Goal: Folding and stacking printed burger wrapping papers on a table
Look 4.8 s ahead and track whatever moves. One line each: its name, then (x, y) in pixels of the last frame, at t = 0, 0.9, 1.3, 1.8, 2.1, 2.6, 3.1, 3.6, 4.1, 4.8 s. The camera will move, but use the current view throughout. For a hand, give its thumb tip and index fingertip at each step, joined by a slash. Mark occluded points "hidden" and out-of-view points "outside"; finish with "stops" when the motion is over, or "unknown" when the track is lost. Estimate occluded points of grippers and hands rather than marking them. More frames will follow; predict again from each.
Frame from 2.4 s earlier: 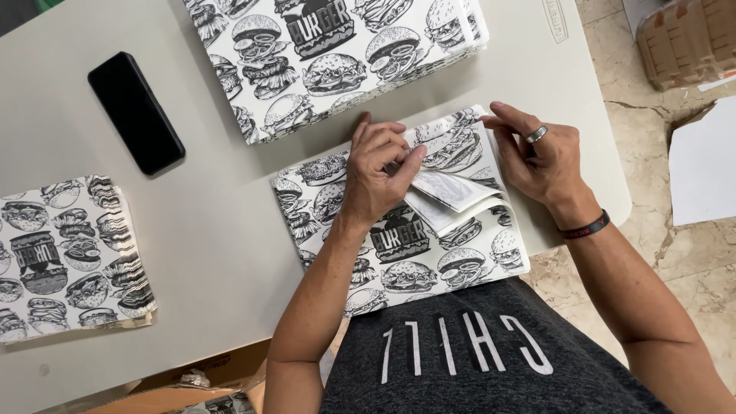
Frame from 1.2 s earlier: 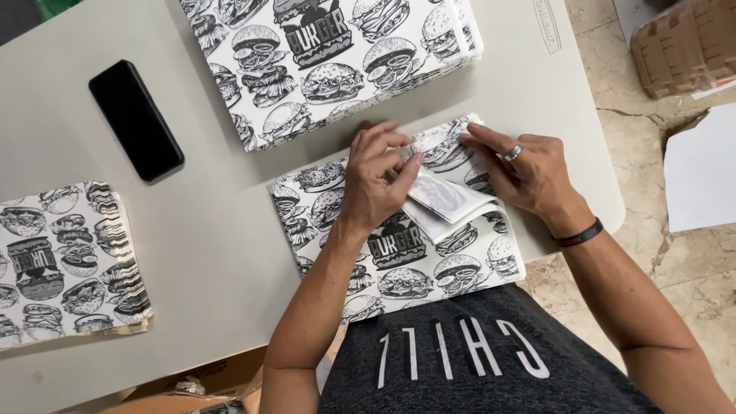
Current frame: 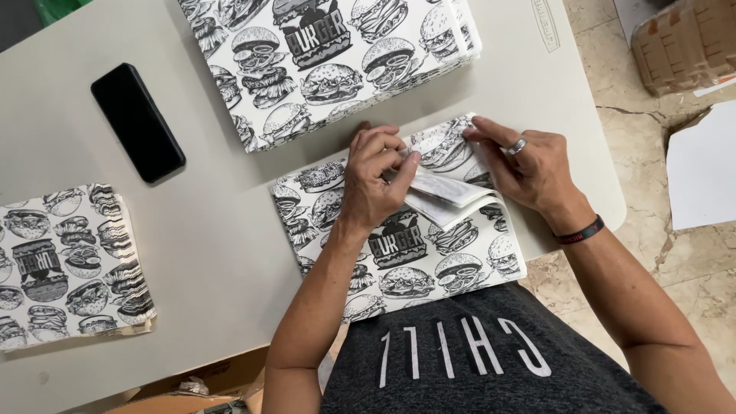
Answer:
left hand: (416, 157)/(400, 177) (417, 156)/(399, 177) (418, 153)/(406, 175) (409, 155)/(403, 178) (415, 156)/(398, 177) (416, 150)/(406, 174) (414, 152)/(404, 175) (418, 166)/(427, 139) (420, 167)/(431, 146) (417, 180)/(415, 183)
right hand: (482, 143)/(467, 120) (492, 135)/(481, 111) (478, 146)/(463, 123) (491, 138)/(475, 116) (488, 138)/(472, 117) (476, 144)/(462, 120) (474, 155)/(472, 154) (470, 159)/(471, 160) (458, 165)/(469, 165) (471, 155)/(474, 157)

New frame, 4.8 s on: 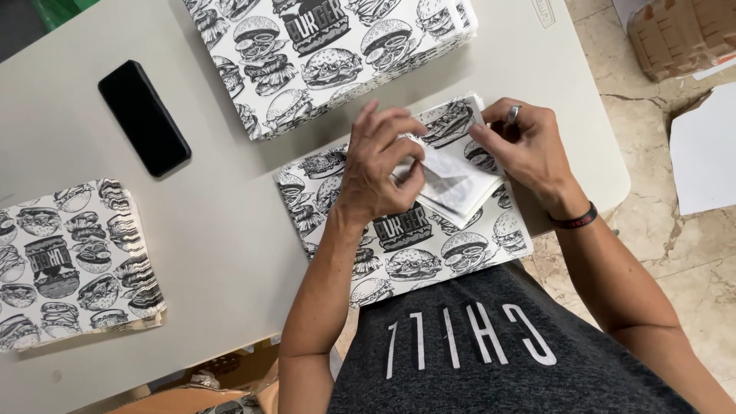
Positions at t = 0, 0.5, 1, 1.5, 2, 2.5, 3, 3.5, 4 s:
left hand: (419, 159)/(418, 162) (432, 153)/(436, 135) (431, 145)/(429, 143) (422, 169)/(430, 128) (399, 154)/(390, 185) (427, 148)/(418, 110) (429, 147)/(430, 114) (428, 147)/(431, 127) (429, 161)/(421, 161)
right hand: (473, 131)/(476, 134) (466, 137)/(468, 142) (461, 133)/(469, 138) (489, 234)/(449, 171) (485, 138)/(464, 113) (479, 150)/(456, 121) (467, 146)/(472, 146) (459, 146)/(477, 153) (465, 142)/(468, 143)

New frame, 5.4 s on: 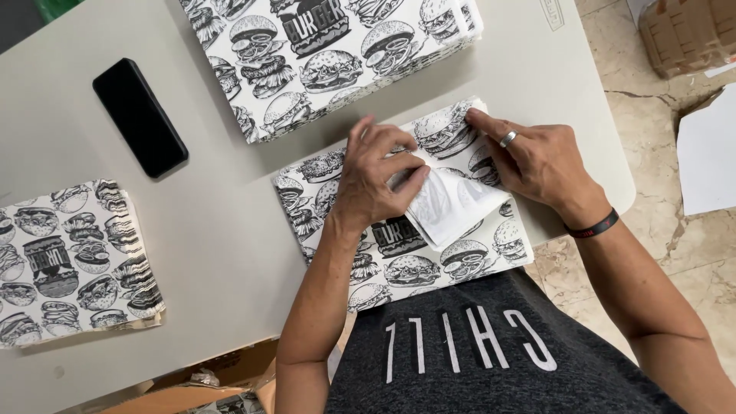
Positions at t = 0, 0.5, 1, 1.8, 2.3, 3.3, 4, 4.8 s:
left hand: (424, 167)/(420, 167) (430, 166)/(426, 148) (430, 155)/(411, 170) (431, 165)/(425, 159) (423, 155)/(406, 175) (428, 149)/(409, 171) (425, 147)/(408, 172) (426, 145)/(402, 168)
right hand: (489, 142)/(468, 110) (510, 128)/(499, 92) (483, 148)/(462, 121) (496, 128)/(485, 97) (484, 137)/(470, 108) (494, 150)/(466, 113) (481, 137)/(470, 108) (483, 136)/(467, 110)

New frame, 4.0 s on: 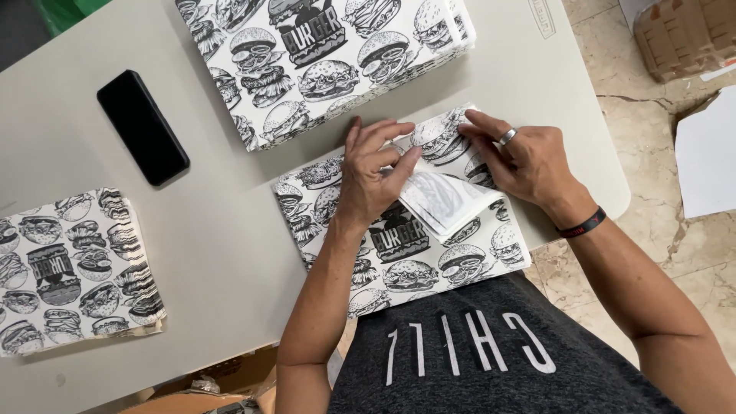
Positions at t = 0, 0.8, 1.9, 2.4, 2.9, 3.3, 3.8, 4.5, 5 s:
left hand: (422, 152)/(405, 176) (422, 151)/(399, 173) (421, 158)/(415, 153) (423, 161)/(431, 142) (425, 159)/(428, 156) (421, 153)/(423, 137) (394, 146)/(407, 176) (407, 153)/(406, 171) (422, 152)/(406, 174)
right hand: (476, 141)/(465, 114) (479, 141)/(462, 116) (476, 147)/(473, 142) (462, 155)/(471, 160) (459, 150)/(466, 155) (453, 178)/(445, 172) (482, 143)/(464, 114) (488, 133)/(468, 108) (470, 143)/(462, 111)

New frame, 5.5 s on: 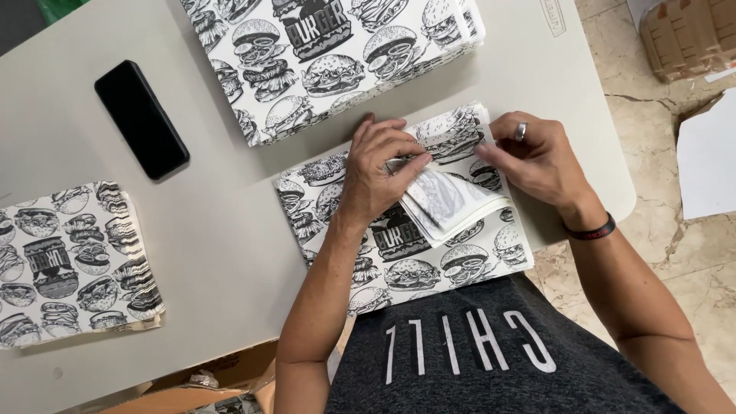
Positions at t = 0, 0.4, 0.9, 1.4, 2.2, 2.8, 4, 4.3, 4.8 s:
left hand: (429, 157)/(420, 154) (426, 159)/(430, 144) (435, 160)/(442, 148) (408, 147)/(416, 165) (434, 154)/(409, 173) (435, 158)/(413, 173) (439, 163)/(450, 150) (442, 168)/(439, 165) (444, 171)/(444, 167)
right hand: (477, 150)/(475, 145) (470, 153)/(478, 157) (461, 160)/(482, 165) (494, 156)/(471, 139) (490, 139)/(479, 110) (476, 143)/(481, 105) (462, 158)/(481, 164) (456, 171)/(470, 165) (477, 151)/(473, 139)

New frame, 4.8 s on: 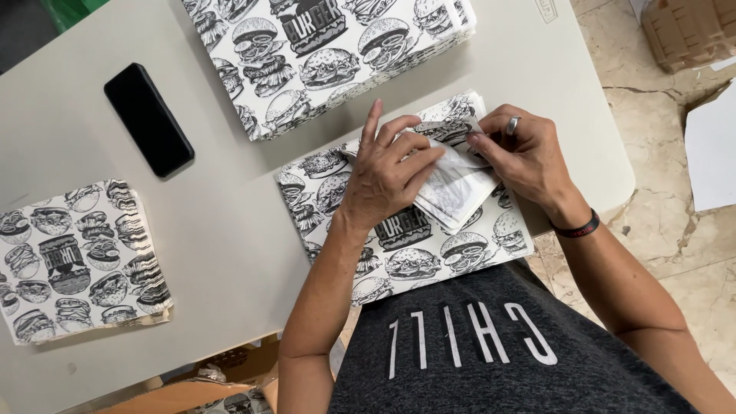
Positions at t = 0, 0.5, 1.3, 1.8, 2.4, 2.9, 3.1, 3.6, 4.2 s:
left hand: (440, 158)/(440, 155) (442, 167)/(431, 165) (443, 168)/(434, 166) (441, 156)/(437, 154) (438, 154)/(439, 124) (401, 154)/(414, 167) (393, 143)/(412, 165) (431, 148)/(406, 167) (424, 140)/(412, 167)
right hand: (473, 138)/(468, 127) (470, 142)/(475, 144) (467, 142)/(468, 144) (467, 140)/(471, 141) (464, 157)/(464, 152) (495, 133)/(482, 125) (486, 133)/(466, 110) (489, 126)/(467, 97) (480, 129)/(463, 101)

